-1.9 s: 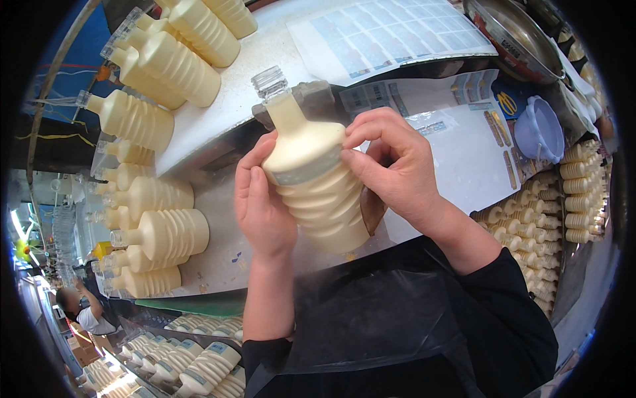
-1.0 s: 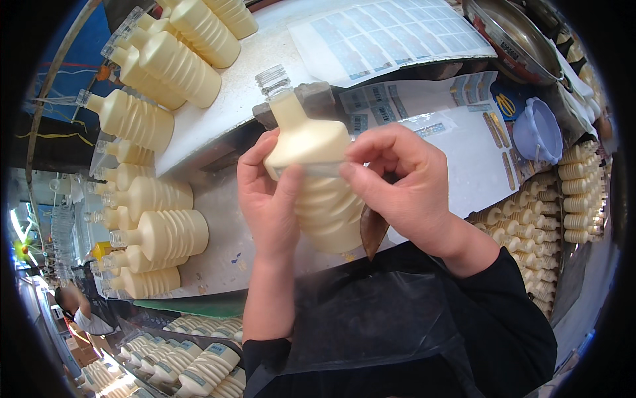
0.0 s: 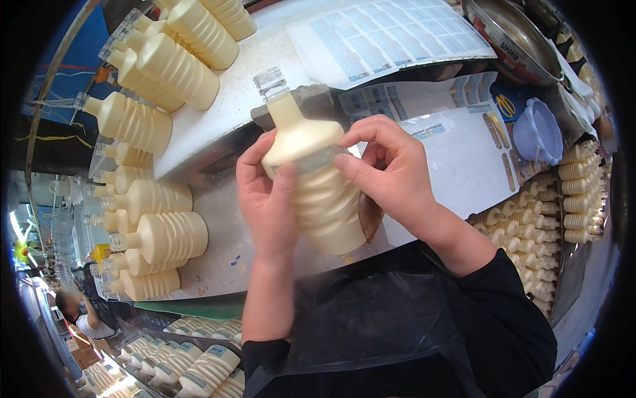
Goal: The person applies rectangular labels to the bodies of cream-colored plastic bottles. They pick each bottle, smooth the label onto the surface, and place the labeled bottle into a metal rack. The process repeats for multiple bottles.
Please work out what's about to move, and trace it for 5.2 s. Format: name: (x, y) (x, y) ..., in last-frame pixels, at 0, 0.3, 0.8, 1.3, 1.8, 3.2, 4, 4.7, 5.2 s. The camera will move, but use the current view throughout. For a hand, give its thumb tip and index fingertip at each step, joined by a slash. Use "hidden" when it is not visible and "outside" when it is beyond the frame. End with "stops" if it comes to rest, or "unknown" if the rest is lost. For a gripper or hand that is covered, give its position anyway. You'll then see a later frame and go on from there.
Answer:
cream ribbed bottle: (314, 181) (315, 181) (316, 179) (316, 177) (319, 172) stops
long gray-green strip label: (311, 161) (311, 161) (311, 160) (306, 148) (312, 134) (310, 139) (306, 140) stops
brown scraper card: (370, 217) (369, 214) (368, 215) (367, 181) (362, 173) (366, 178) (337, 119) (337, 116) (361, 167)
right hand: (342, 155)/(344, 149) (348, 149)/(351, 147) (350, 147)/(350, 137) (327, 126)/(324, 113) (325, 113)/(322, 113) (323, 122)/(323, 119) (347, 110)/(344, 91) (345, 110)/(343, 91) (327, 114)/(330, 120)

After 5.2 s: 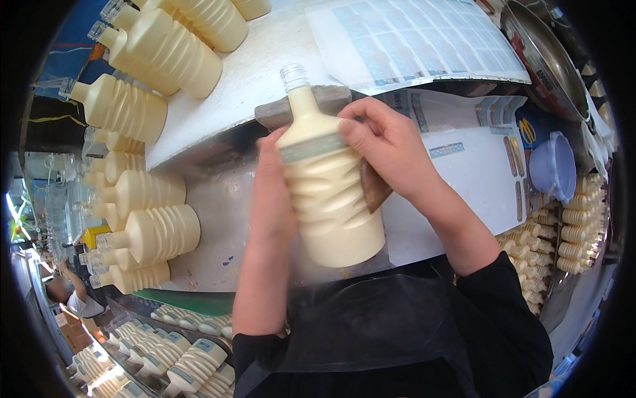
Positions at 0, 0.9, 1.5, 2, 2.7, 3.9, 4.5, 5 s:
long gray-green strip label: (313, 147) (314, 145) (327, 145) stops
brown scraper card: (375, 186) (376, 197) (377, 206) (369, 193) (375, 189) (388, 162) (375, 187) (368, 187)
left hand: (259, 137)/(296, 125) (320, 149)/(298, 120) (319, 145)/(315, 126) (320, 144)/(315, 127) (308, 143)/(311, 121) (310, 132)/(299, 113) (313, 135)/(299, 113) (314, 134)/(295, 109)
right hand: (345, 121)/(346, 126) (354, 137)/(352, 132) (353, 147)/(350, 137) (351, 134)/(354, 134) (337, 129)/(343, 123) (364, 102)/(352, 108) (336, 128)/(332, 124) (335, 129)/(332, 121)

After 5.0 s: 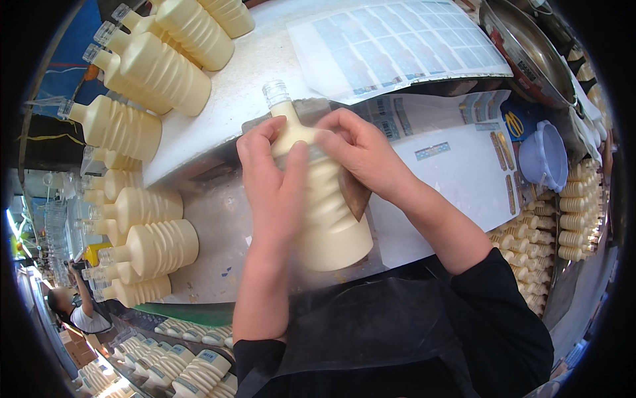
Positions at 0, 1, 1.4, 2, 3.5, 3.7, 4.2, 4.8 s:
long gray-green strip label: (308, 153) (304, 153) (308, 155) (303, 155) (307, 153) (305, 150) (300, 151) (292, 153)
brown scraper card: (355, 193) (336, 111) (333, 111) (299, 118) (334, 108) (334, 106) (373, 131) (411, 159)
left hand: (299, 145)/(280, 122) (274, 153)/(281, 141) (267, 157)/(283, 140) (267, 163)/(285, 137) (262, 158)/(278, 138) (262, 160)/(270, 139) (313, 192)/(272, 156) (326, 216)/(265, 173)
right hand: (319, 139)/(317, 132) (340, 99)/(345, 78) (338, 106)/(340, 80) (310, 107)/(305, 82) (345, 109)/(346, 88) (346, 105)/(346, 84) (298, 176)/(289, 163) (400, 124)/(395, 128)

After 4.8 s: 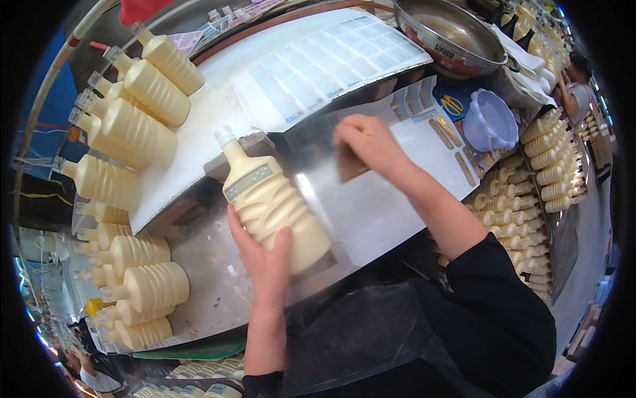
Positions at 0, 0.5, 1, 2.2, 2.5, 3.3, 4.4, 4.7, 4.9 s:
long gray-green strip label: (248, 182) (249, 184) (256, 175) (242, 185) (249, 178) (250, 173) stops
brown scraper card: (351, 164) (350, 151) hidden (471, 56) (473, 54) (358, 284) (356, 261) (351, 272) (350, 272)
left hand: (285, 229)/(230, 204) (285, 233)/(232, 207) (292, 240)/(242, 213) (277, 248)/(233, 221) (281, 242)/(238, 216) (279, 250)/(253, 228) (287, 253)/(254, 228) stops
right hand: (333, 136)/(331, 142) (334, 127)/(338, 124) (343, 123)/(340, 122) (464, 52)/(468, 54) (469, 34)/(474, 38) (308, 246)/(311, 256) (308, 239)/(314, 194) (307, 249)/(315, 195) (306, 249)/(315, 195)

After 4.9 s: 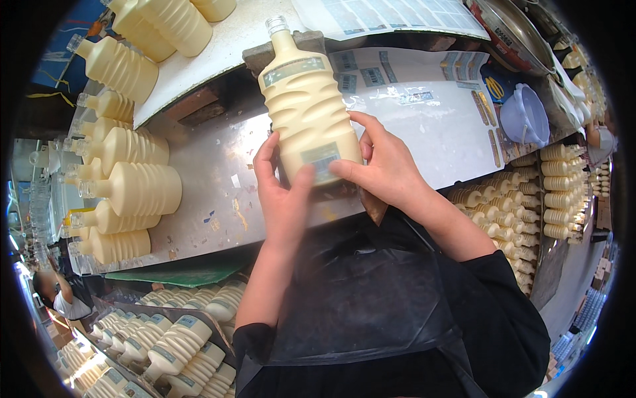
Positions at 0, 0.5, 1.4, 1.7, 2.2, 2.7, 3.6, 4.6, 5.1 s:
brown scraper card: (374, 206) (382, 199) (375, 204) (376, 204) (376, 204) (375, 205) (342, 144) (340, 143) (357, 127)
right hand: (334, 167)/(353, 115) (342, 157)/(349, 121) (335, 160)/(352, 116) (334, 160)/(351, 116) (335, 160)/(352, 115) (334, 163)/(351, 114) (350, 139)/(344, 114) (351, 151)/(348, 122) (361, 148)/(348, 132)

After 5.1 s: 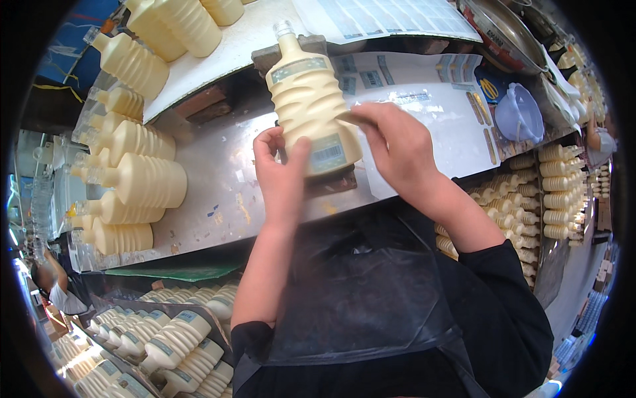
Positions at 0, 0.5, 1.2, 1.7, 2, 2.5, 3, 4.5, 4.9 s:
cream ribbed bottle: (310, 106) (313, 106) (310, 105) (307, 105) (307, 107) (308, 119) (294, 123) hidden hidden
long gray-green strip label: (299, 69) (302, 68) (300, 67) (298, 70) (298, 72) (299, 87) (282, 117) hidden hidden
brown scraper card: (356, 120) (345, 137) (332, 159) (335, 162) (356, 149) (338, 83) (318, 89) (267, 82) (259, 92)
blue barcode label: (326, 153) (332, 151) (328, 153) (325, 155) (324, 156) (324, 172) (336, 167) hidden hidden
left hand: (301, 140)/(282, 131) (274, 142)/(285, 128) (299, 141)/(281, 129) (299, 142)/(278, 131) (294, 146)/(277, 132) (266, 80)/(272, 77) (252, 77)/(262, 73) unknown
right hand: (360, 141)/(348, 125) (315, 197)/(312, 191) (342, 157)/(346, 136) (346, 152)/(352, 133) (366, 133)/(369, 116) (345, 72)/(345, 62) (342, 100)/(335, 78) (263, 62)/(249, 63) (255, 77)/(248, 78)

